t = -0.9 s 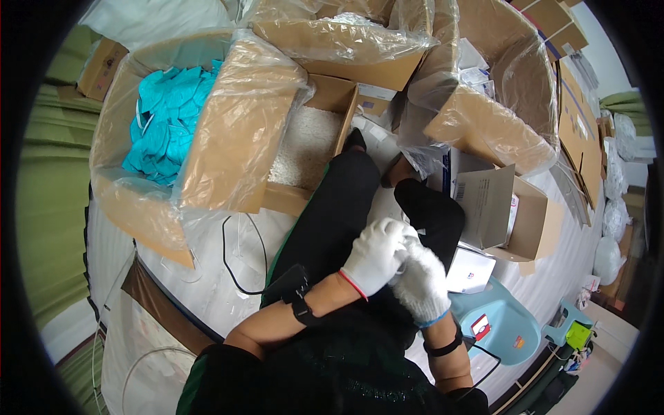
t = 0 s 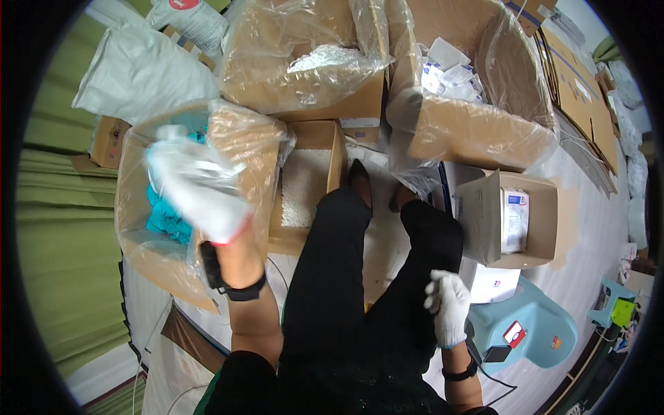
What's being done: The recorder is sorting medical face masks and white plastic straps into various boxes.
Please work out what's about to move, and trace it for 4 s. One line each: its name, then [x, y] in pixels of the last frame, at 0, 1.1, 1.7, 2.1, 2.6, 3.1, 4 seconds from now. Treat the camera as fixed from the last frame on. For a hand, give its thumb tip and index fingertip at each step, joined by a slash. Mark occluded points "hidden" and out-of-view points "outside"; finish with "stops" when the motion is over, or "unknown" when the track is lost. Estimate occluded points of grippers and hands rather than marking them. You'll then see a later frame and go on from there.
white plastic strap: [213, 169] [308, 206] [316, 178] [360, 211] [382, 283] outside hidden
left hand: [164, 155]/[173, 152] [328, 200]/[323, 200] [309, 174]/[310, 179] [355, 236]/[361, 245] [345, 285]/[343, 291] [278, 14]/outside [352, 203]/[354, 198]
right hand: [446, 276]/[434, 276] [461, 268]/[454, 275] [444, 259]/[436, 263] [362, 234]/[340, 231] [441, 275]/[425, 283] [430, 311]/[418, 309] [498, 210]/[510, 205]

